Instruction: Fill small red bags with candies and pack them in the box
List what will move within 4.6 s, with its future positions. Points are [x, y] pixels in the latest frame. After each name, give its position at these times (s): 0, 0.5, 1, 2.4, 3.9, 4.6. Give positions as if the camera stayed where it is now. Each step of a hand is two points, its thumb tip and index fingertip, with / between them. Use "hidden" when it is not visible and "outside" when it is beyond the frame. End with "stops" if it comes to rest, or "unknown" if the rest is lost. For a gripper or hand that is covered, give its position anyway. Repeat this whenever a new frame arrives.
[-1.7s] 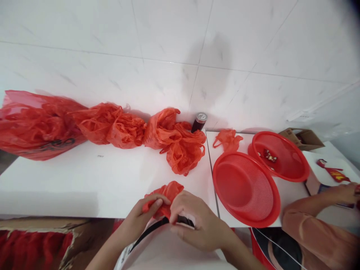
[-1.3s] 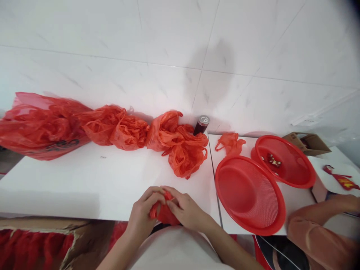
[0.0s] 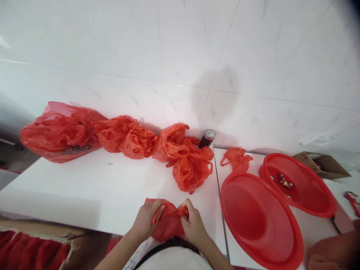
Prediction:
small red plastic bag: [168, 221] [171, 221] [171, 208] [99, 187] [86, 187] [86, 187]
small red plastic bag: [190, 173] [190, 173] [190, 173] [187, 177] [205, 208] [173, 209]
left hand: [162, 204]/[161, 212] [156, 213]/[154, 225] [143, 215]/[144, 228] [98, 191]/[93, 186] [175, 195]/[174, 201] [155, 199]/[154, 194]
right hand: [184, 220]/[182, 214] [192, 215]/[193, 211] [195, 203]/[198, 202] [193, 175]/[191, 175] [228, 190]/[227, 192] [193, 214]/[189, 200]

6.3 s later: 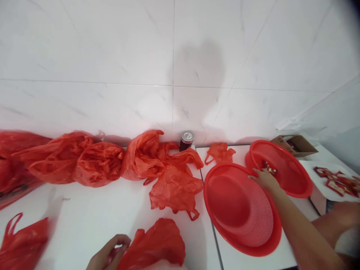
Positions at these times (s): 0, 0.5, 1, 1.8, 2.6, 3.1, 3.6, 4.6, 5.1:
small red plastic bag: hidden [157, 251] [154, 264] outside [149, 259] [147, 250] [150, 236] [140, 240] [146, 245]
red plastic colander basket: [281, 170] [282, 164] outside outside [220, 212] stops
handful of wrapped candies: [268, 166] [268, 158] [228, 253] outside [225, 195] [215, 187] [220, 191] [160, 226] [143, 240]
handful of wrapped candies: hidden [275, 164] outside outside hidden hidden [216, 210] [216, 210] hidden

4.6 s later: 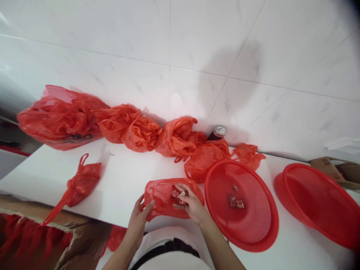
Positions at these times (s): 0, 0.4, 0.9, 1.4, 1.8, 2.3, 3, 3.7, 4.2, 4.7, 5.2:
small red plastic bag: [169, 198] [173, 203] [173, 202] [173, 201] [169, 203] [165, 205] [170, 206] [157, 204] [158, 223] [155, 241] [154, 231]
handful of wrapped candies: [180, 197] [164, 202] [164, 202] [164, 202] [164, 202] [164, 202] [162, 204] [151, 197] hidden hidden hidden
handful of wrapped candies: [236, 202] hidden hidden hidden [179, 197] [178, 200] [177, 204] [159, 198] hidden hidden hidden
left hand: [153, 199]/[147, 193] [155, 202]/[152, 197] [153, 202]/[148, 197] [150, 201]/[146, 197] [151, 203]/[149, 200] [147, 204]/[148, 205] [143, 219]/[142, 217] [111, 206]/[114, 212] [145, 229]/[143, 198] [158, 223]/[160, 237] [160, 231]/[166, 241]
right hand: [178, 195]/[177, 185] [225, 184]/[226, 178] unknown

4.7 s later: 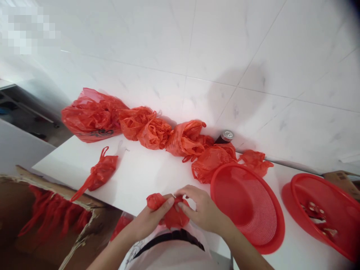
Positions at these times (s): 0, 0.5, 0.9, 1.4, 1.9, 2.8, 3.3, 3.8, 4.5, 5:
small red plastic bag: [171, 212] [171, 206] [176, 207] [177, 195] [170, 217] [172, 207] [169, 210] [166, 214] [115, 189] [82, 174]
left hand: [174, 198]/[175, 212] [174, 208]/[179, 216] [169, 197]/[177, 191] [159, 204]/[170, 203] [162, 204]/[165, 212] [154, 195]/[156, 207] [151, 203]/[152, 212] [161, 213]/[164, 208] unknown
right hand: [183, 201]/[175, 196] [179, 190]/[169, 187] [181, 193]/[182, 204] [196, 184]/[194, 189] [179, 195]/[179, 201] [192, 184]/[190, 188] [188, 188]/[187, 192] [182, 192]/[183, 194] [192, 203]/[193, 207] [195, 207]/[194, 211]

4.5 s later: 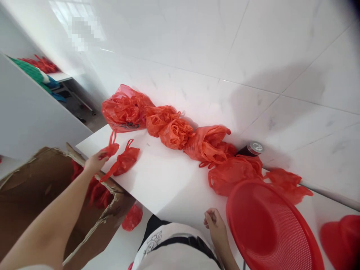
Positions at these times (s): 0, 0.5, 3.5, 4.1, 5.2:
small red plastic bag: [141, 179] [119, 159] stops
small red plastic bag: [287, 184] [287, 184] [287, 184] [296, 185] [256, 193]
red plastic colander basket: [343, 244] [343, 244] [270, 253] [300, 242] [300, 242]
handful of wrapped candies: outside outside [270, 252] [272, 243] [272, 243]
right hand: [207, 213]/[207, 217] [209, 218]/[207, 221] outside [286, 188]/[285, 186] [287, 190]/[286, 180]

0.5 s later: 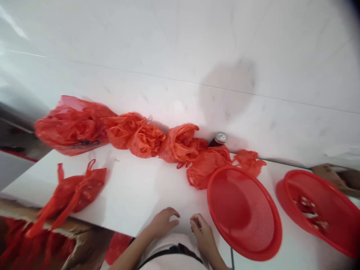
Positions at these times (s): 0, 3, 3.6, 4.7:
small red plastic bag: [249, 162] [249, 162] [257, 161] [229, 179]
red plastic colander basket: [321, 210] [247, 232] [264, 212] [264, 212]
handful of wrapped candies: [309, 211] [247, 229] [247, 221] [247, 221]
left hand: [176, 220]/[177, 214] [188, 208]/[192, 201] [188, 220]/[190, 220] [230, 194]/[216, 178]
right hand: [192, 221]/[192, 225] outside/[237, 262] [249, 168]/[249, 166] [242, 176]/[241, 167]

